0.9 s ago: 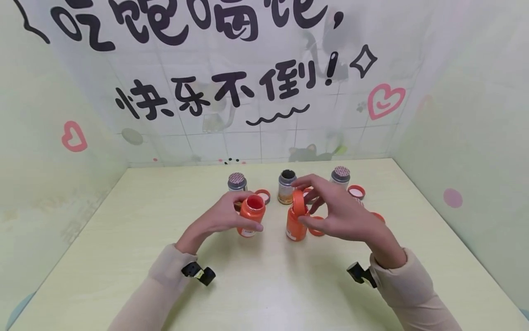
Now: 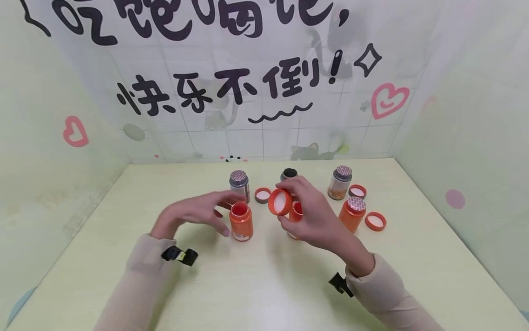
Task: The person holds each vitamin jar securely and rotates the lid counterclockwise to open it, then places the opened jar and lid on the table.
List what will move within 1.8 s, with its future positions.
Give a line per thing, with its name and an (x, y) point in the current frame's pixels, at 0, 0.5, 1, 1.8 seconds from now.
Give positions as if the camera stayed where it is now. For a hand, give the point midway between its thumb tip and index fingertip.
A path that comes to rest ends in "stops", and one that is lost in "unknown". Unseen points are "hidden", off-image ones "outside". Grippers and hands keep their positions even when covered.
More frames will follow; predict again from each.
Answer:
orange jar lid: (280, 202) (265, 219) (260, 239) (262, 230)
left hand: (233, 214) (202, 161) (207, 165) (210, 168)
right hand: (270, 203) (254, 221) (254, 244) (255, 246)

